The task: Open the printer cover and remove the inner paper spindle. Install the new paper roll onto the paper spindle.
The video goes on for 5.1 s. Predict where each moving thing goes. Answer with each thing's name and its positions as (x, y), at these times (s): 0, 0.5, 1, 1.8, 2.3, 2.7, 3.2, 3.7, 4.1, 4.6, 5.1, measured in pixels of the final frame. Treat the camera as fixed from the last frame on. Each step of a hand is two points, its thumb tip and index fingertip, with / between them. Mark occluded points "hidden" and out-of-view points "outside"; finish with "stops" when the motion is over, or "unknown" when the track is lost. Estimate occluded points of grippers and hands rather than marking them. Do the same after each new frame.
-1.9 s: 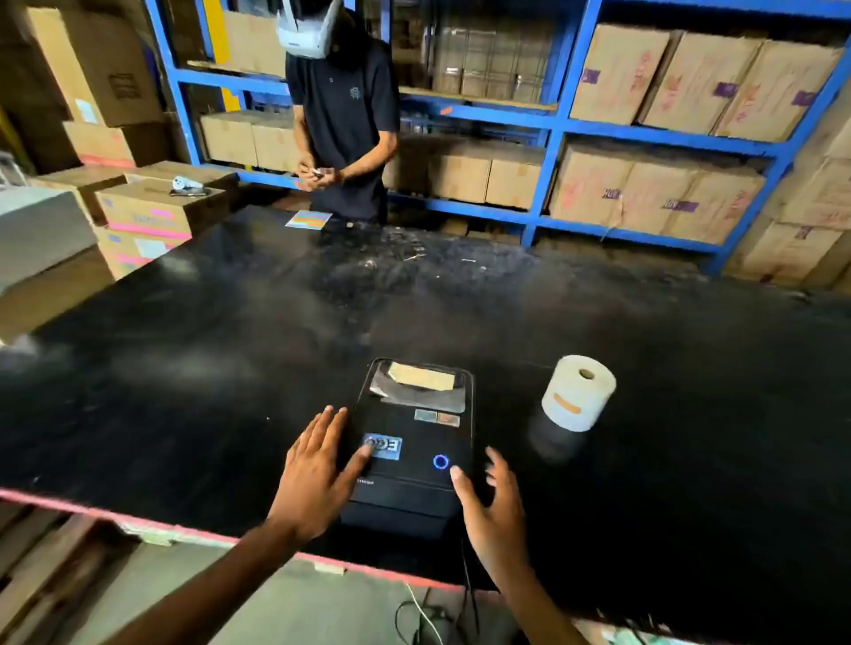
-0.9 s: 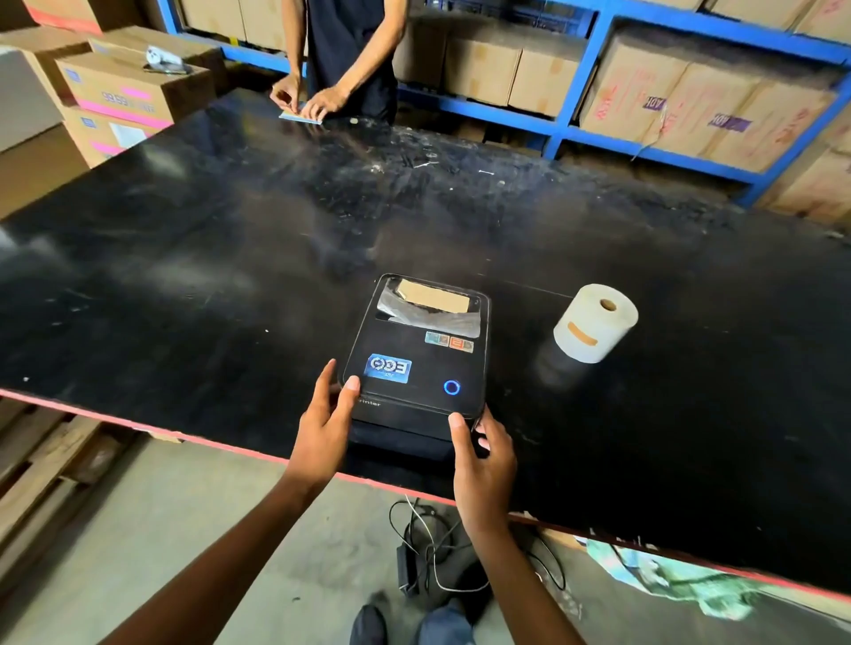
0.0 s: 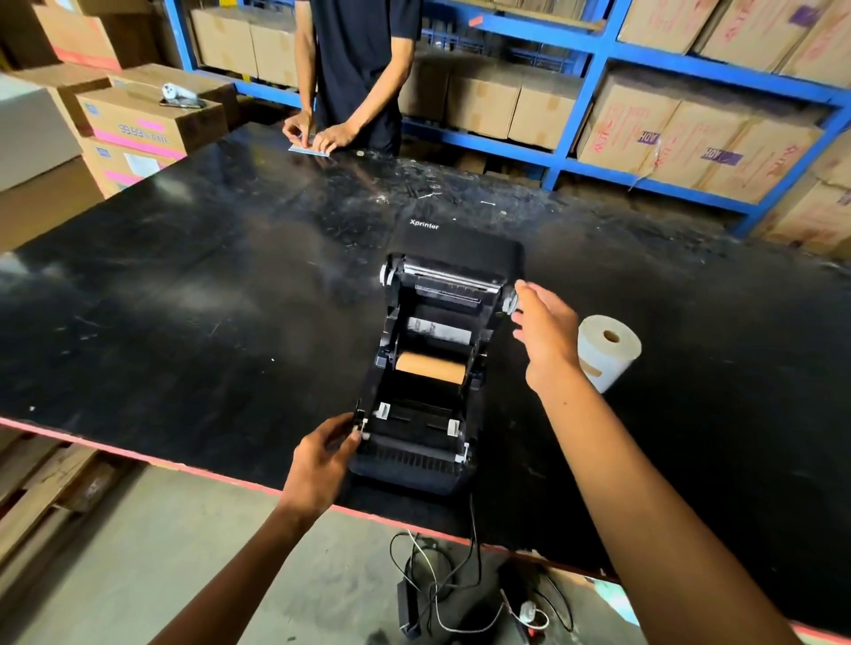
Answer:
black plastic paper spindle: (433, 368) (434, 368) (439, 353) (662, 433) (637, 434) (671, 451) (617, 466) stops
brown cardboard core tube: (431, 367) (430, 367) (433, 353) (648, 432) (623, 434) (566, 377) (599, 442) stops
black spindle end plate: (392, 359) (391, 358) (393, 351) (567, 395) (555, 404) (547, 411) stops
white paper roll: (605, 351) (605, 351) (605, 351) (605, 351) (605, 351) (605, 351) (605, 351) (597, 348) (609, 347) (632, 389) (675, 408)
strip of brown tape: (590, 368) (590, 368) (590, 368) (590, 368) (590, 368) (590, 368) (590, 368) (606, 353) (620, 340) (654, 389) (713, 418)
left hand: (357, 437)/(356, 418) (356, 438)/(354, 417) (380, 374)/(366, 348) (566, 409)/(561, 387) (610, 436)/(601, 420) (560, 389)/(553, 375) (598, 444)/(588, 413) (558, 338)/(574, 365) (587, 321)/(596, 341) (641, 371)/(632, 387) (687, 390)/(668, 407)
right hand: (517, 285)/(516, 290) (456, 379)/(471, 354) (466, 362)/(467, 346) (687, 439)/(677, 426) (656, 438)/(645, 427) (699, 447)/(690, 437) (646, 452)/(648, 454) (584, 357)/(600, 337) (635, 336)/(627, 344) (675, 378)/(684, 360) (710, 406)/(706, 411)

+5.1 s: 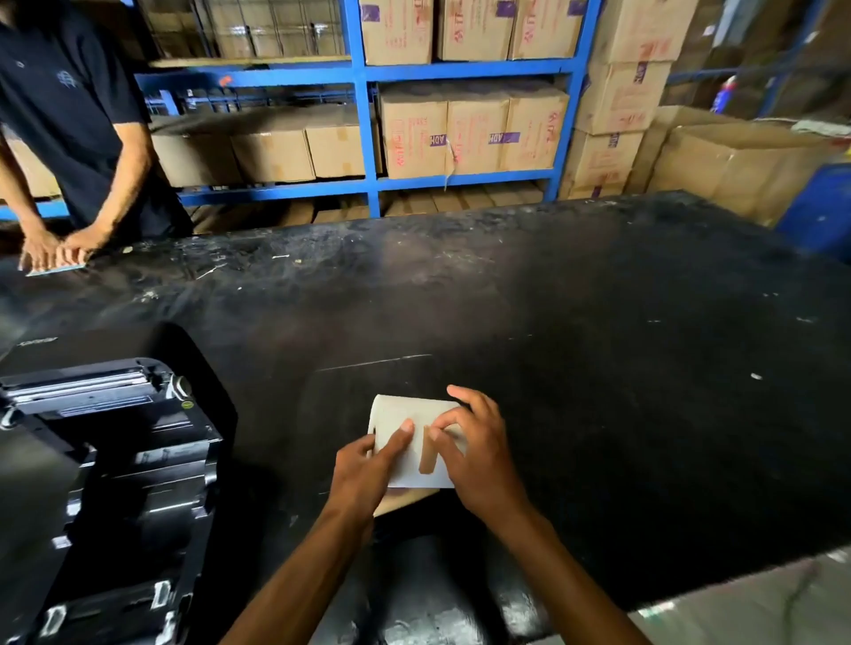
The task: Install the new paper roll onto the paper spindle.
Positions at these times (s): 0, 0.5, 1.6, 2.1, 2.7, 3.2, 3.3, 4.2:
black plastic paper spindle: (419, 518) (419, 518) (456, 419) (432, 405) (396, 434) (416, 395) (417, 396) (392, 418)
black spindle end plate: (341, 480) (341, 480) (341, 480) (341, 480) (341, 480) (341, 480) (335, 481) (344, 404)
white paper roll: (416, 442) (375, 450) (343, 439) (355, 426) (401, 433) (426, 396) (428, 397) (403, 418)
strip of brown tape: (428, 451) (499, 520) stops
left hand: (411, 422)/(413, 443) (357, 434)/(366, 451) (317, 430)/(324, 438) (329, 416)/(340, 420) (380, 414)/(373, 424) (340, 435)/(343, 431) (351, 473)/(342, 452) (344, 431)/(347, 390)
right hand: (436, 431)/(435, 438) (502, 502)/(502, 505) (489, 414)/(486, 422) (447, 409)/(454, 380) (420, 404)/(434, 381) (452, 367)/(436, 373) (453, 367)/(436, 373) (424, 387)/(407, 389)

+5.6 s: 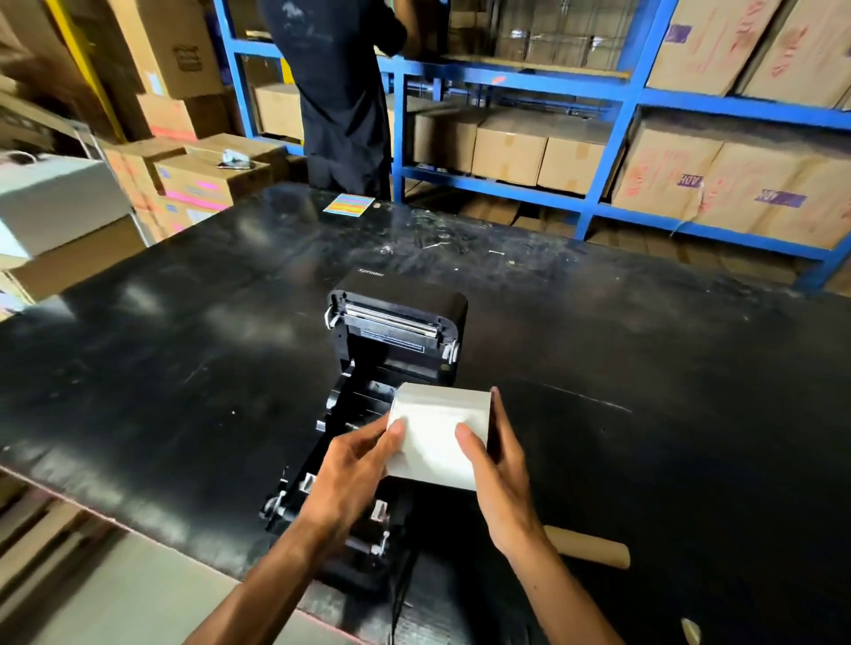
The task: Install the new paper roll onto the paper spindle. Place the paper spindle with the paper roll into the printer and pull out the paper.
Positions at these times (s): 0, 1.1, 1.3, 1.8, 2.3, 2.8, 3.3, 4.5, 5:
black plastic paper spindle: (440, 435) (362, 425) (368, 429) (370, 433) hidden hidden hidden hidden hidden
black spindle end plate: (391, 419) (318, 404) (325, 406) (327, 413) hidden hidden hidden hidden hidden
white paper roll: (440, 435) (369, 427) (375, 431) (376, 435) (374, 438) (373, 442) stops
left hand: (405, 423)/(423, 418) (328, 427)/(340, 411) (334, 430)/(342, 410) (343, 426)/(342, 411) (331, 451)/(323, 448) (326, 460)/(320, 457) (315, 469)/(313, 457) (320, 471)/(314, 453) (321, 463)/(313, 447)
right hand: (451, 431)/(489, 384) (366, 444)/(409, 393) (374, 451)/(411, 400) (376, 455)/(412, 407) (390, 470)/(392, 494) (383, 484)/(381, 493) (382, 486)/(379, 492) (382, 484)/(374, 500) (388, 490)/(377, 513)

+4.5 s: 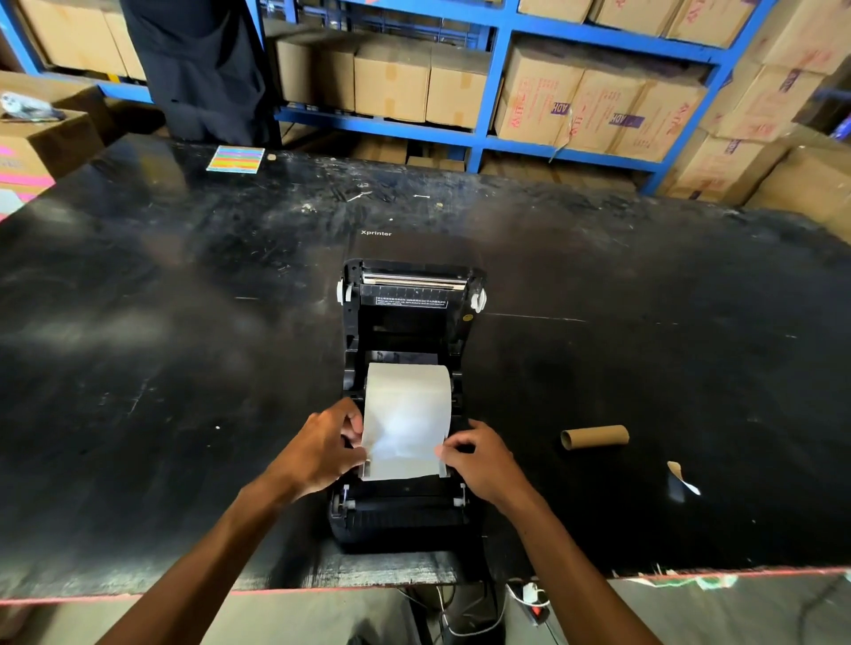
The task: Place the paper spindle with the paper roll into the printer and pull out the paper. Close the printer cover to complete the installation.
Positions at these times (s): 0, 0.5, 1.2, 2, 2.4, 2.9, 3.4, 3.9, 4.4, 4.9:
black label printer cover: (412, 282) (412, 282) (412, 282) (412, 282) (412, 282) (412, 282) (412, 282) (412, 282) (400, 294) (404, 412)
white paper roll: (407, 414) (406, 414) (407, 416) (406, 414) (408, 413) (411, 428) (415, 445) (410, 422) (410, 422) hidden
left hand: (365, 453)/(358, 437) (362, 445)/(353, 432) (362, 449)/(357, 425) (365, 448)/(358, 432) (386, 487)/(383, 482) (383, 540)/(387, 539) (383, 594)/(387, 594) (306, 497)/(328, 521) (308, 486)/(340, 527) (300, 477)/(345, 520)
right hand: (434, 444)/(434, 461) (439, 447)/(441, 471) (441, 445)/(437, 459) (425, 475)/(430, 484) (434, 474)/(434, 489) (447, 540)/(450, 552) (449, 592)/(450, 600) (448, 410)/(447, 417) (444, 305)/(445, 283) (443, 501)/(447, 425)

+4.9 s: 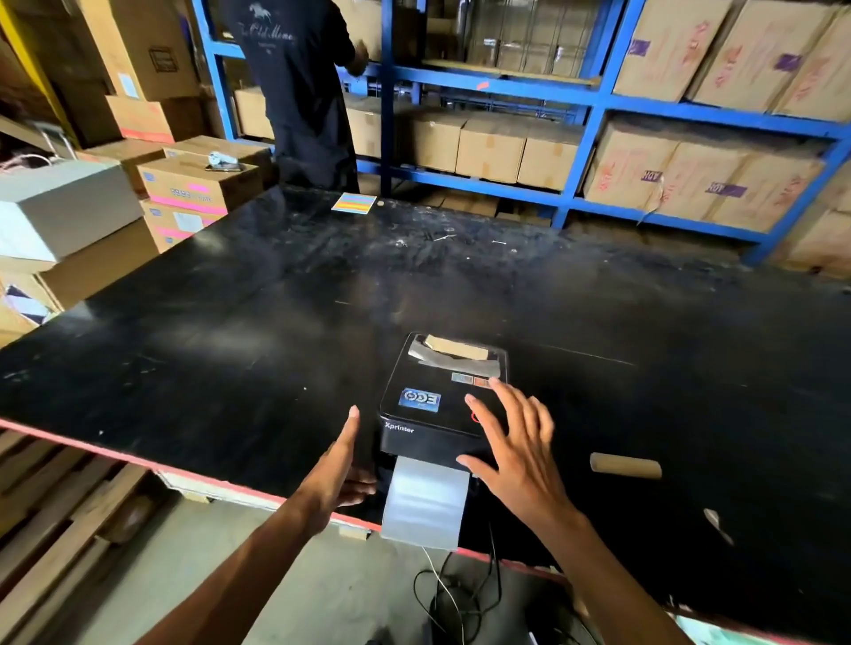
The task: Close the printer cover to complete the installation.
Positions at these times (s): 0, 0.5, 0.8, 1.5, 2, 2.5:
left hand: (358, 409)/(384, 461) (386, 427)/(384, 452) stops
right hand: (461, 460)/(472, 395) (494, 449)/(506, 443) (491, 450)/(488, 457) stops

